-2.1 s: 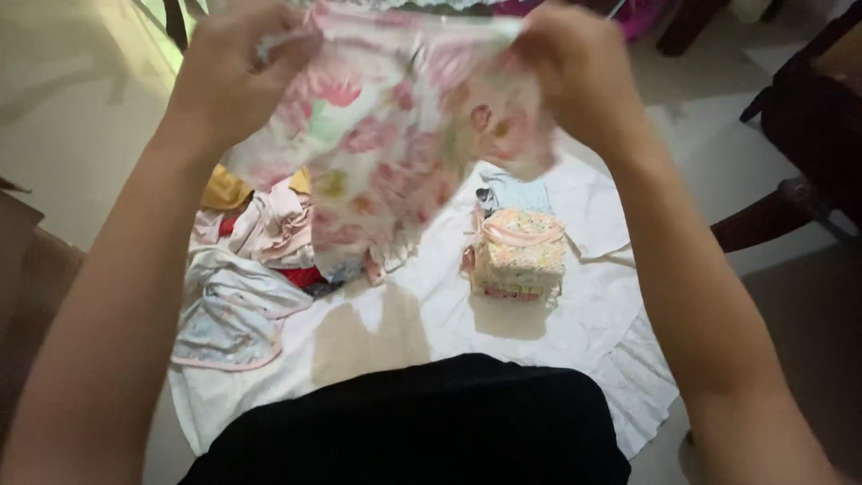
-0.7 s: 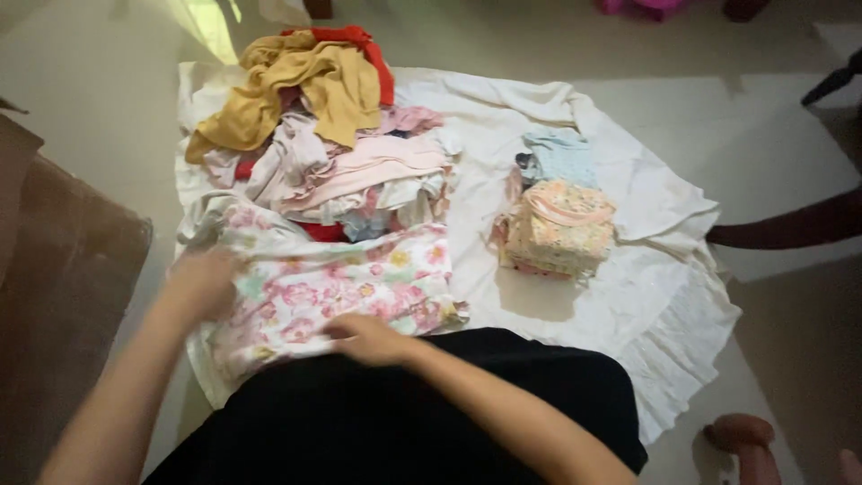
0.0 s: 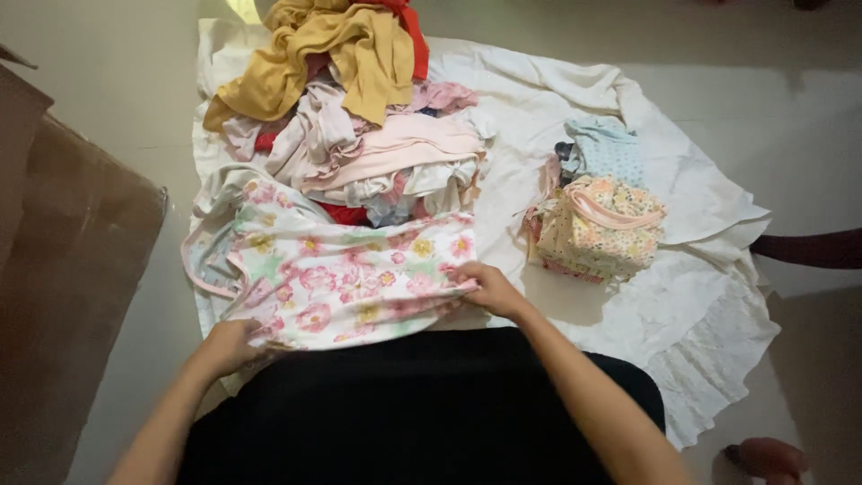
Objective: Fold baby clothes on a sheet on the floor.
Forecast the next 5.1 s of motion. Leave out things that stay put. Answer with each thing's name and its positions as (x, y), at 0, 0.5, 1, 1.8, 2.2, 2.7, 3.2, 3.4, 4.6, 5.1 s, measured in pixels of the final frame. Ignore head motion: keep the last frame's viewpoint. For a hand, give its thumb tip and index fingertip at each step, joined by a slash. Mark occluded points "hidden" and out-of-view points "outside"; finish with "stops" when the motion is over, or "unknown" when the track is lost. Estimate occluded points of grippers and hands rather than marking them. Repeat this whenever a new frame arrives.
white baby garment with pink flowers: (353, 276) (372, 245) (362, 242) (356, 235) (349, 177) (389, 206) (399, 255) (407, 288) (398, 289) (398, 286)
left hand: (267, 351)/(254, 328) (256, 231)/(254, 217) (262, 207)/(253, 211) (239, 209)/(247, 219) (113, 95)/(123, 107) (217, 84)/(220, 97) (252, 291)/(258, 297) (284, 332)/(280, 341) (321, 227)/(300, 213) (269, 256)/(281, 258)
right hand: (461, 293)/(459, 285) (503, 239)/(501, 239) (488, 219)/(492, 213) (467, 195)/(480, 184) (566, 154)/(560, 138) (582, 146)/(583, 149) (547, 302)/(538, 293) (521, 330)/(521, 323) (483, 223)/(474, 209) (509, 253)/(510, 249)

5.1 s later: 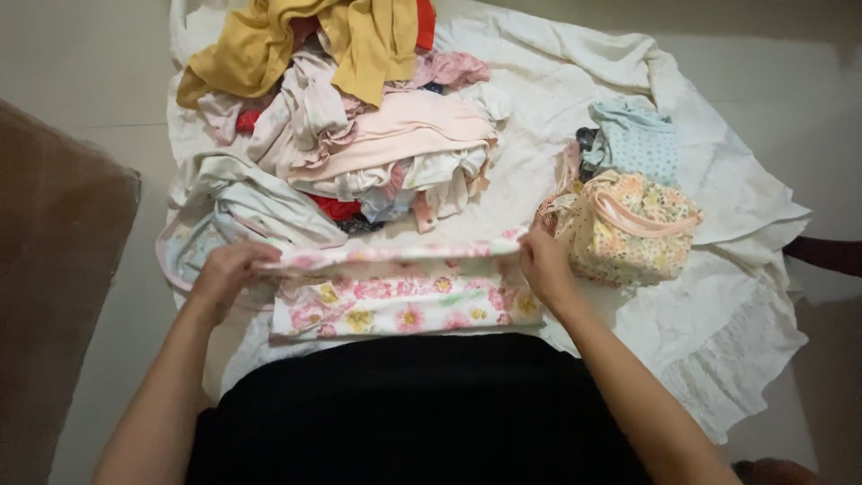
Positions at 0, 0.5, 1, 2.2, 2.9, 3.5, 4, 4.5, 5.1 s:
white baby garment with pink flowers: (401, 286) (411, 296) (423, 292) (397, 298) (398, 295) (362, 302) (365, 298) (407, 280) (393, 292)
left hand: (260, 254)/(273, 255) (292, 295)/(289, 289) (334, 272)/(330, 250) (511, 327)/(505, 282) (489, 286)/(491, 278) (413, 287)/(390, 280) (450, 285)/(412, 274) (449, 265)/(453, 263) (370, 285)/(348, 264)
right hand: (524, 249)/(525, 245) (524, 287)/(534, 288) (538, 260)/(535, 269) (533, 285)/(531, 281) (525, 273)/(493, 269) (414, 306)/(420, 273) (446, 291)/(444, 290) (459, 283)/(451, 267) (420, 295)/(415, 264)

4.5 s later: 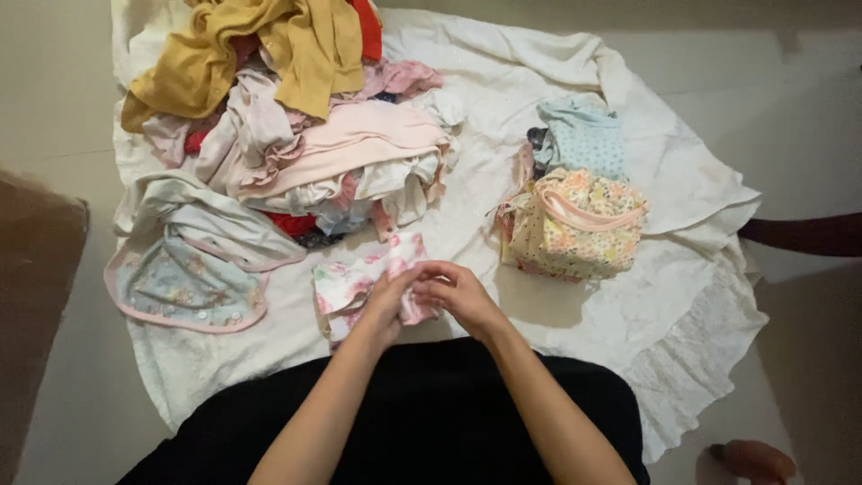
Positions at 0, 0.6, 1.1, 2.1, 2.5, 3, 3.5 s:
white baby garment with pink flowers: (373, 287) (359, 301) (359, 296) (562, 210) (638, 118) (595, 160) (595, 150)
left hand: (415, 269)/(419, 267) (335, 294)/(312, 275) (349, 331)/(335, 270) (542, 219)/(544, 186) (620, 102)/(613, 97) (578, 146)/(560, 156) (596, 165)/(599, 130)
right hand: (423, 286)/(416, 271) (386, 302)/(380, 271) (377, 307)/(406, 263) (604, 227)/(617, 201) (672, 133)/(675, 113) (627, 173)/(641, 160) (601, 165)/(605, 138)

